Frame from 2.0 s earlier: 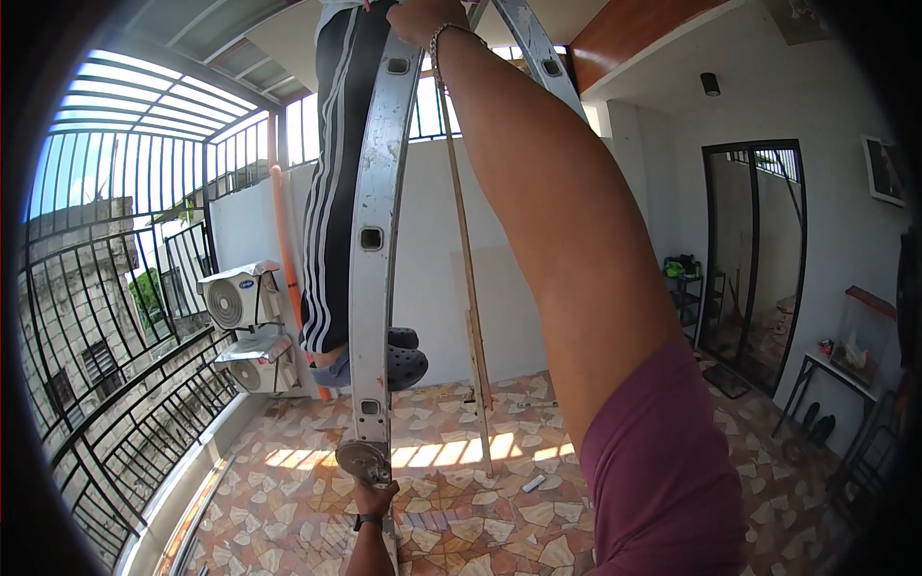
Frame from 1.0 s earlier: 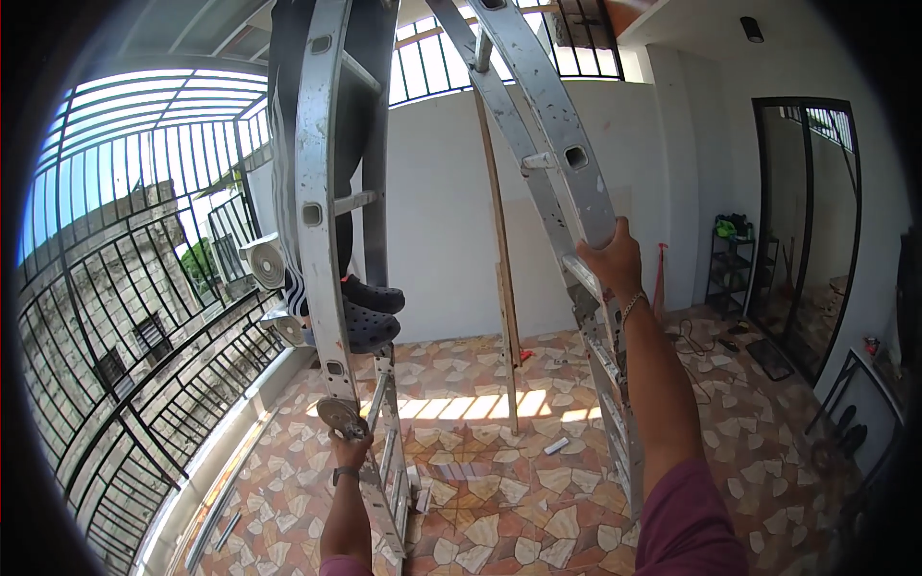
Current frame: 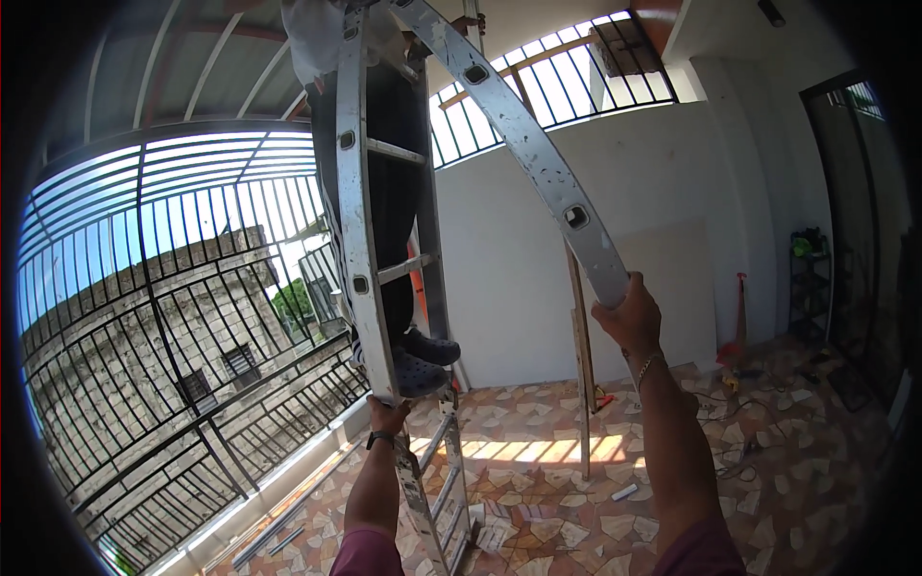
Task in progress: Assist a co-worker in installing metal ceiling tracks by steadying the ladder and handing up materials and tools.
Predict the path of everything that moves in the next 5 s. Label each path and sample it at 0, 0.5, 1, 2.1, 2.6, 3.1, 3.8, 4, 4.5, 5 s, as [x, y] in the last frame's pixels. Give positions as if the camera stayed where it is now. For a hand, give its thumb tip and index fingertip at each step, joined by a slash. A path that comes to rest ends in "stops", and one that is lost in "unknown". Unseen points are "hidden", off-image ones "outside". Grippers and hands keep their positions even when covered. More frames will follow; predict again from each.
left hand: [407, 406]/[378, 394] [393, 411]/[363, 400] [391, 410]/[363, 398] [388, 410]/[365, 400] [390, 409]/[366, 399] [388, 408]/[365, 399] [387, 409]/[362, 398] [384, 406]/[361, 397] stops

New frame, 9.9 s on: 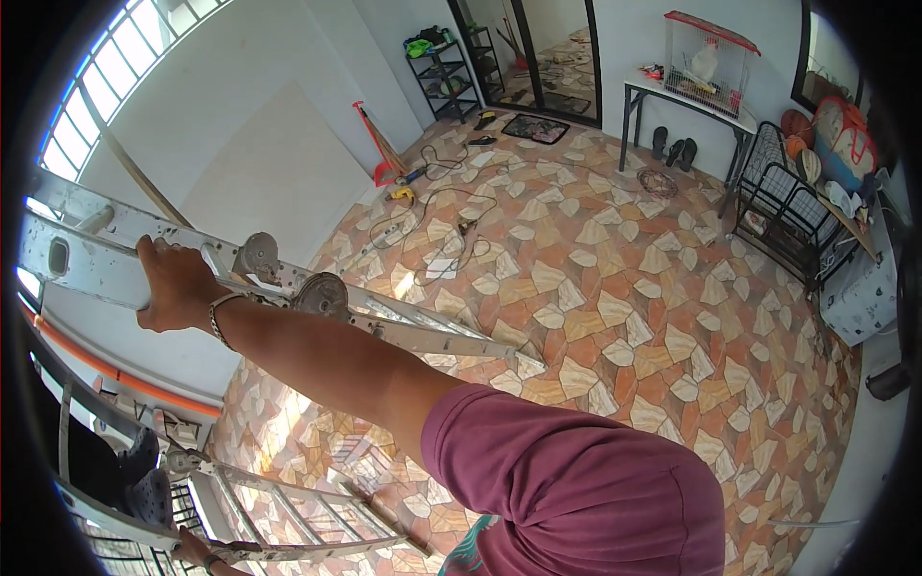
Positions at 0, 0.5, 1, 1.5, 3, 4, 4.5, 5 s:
right hand: [155, 312]/[154, 251] [156, 308]/[155, 251] [159, 297]/[164, 244] [159, 294]/[163, 237] [155, 285]/[165, 220] stops

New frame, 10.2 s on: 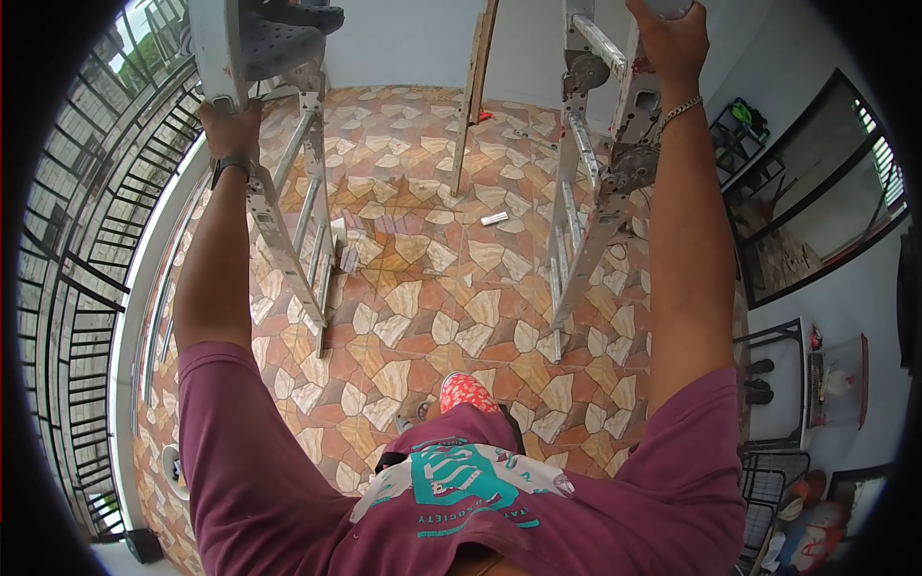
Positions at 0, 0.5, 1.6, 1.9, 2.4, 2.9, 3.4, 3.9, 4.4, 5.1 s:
right hand: outside [639, 1]/[678, 3] [621, 5]/[666, 4] [610, 1]/[657, 3] stops

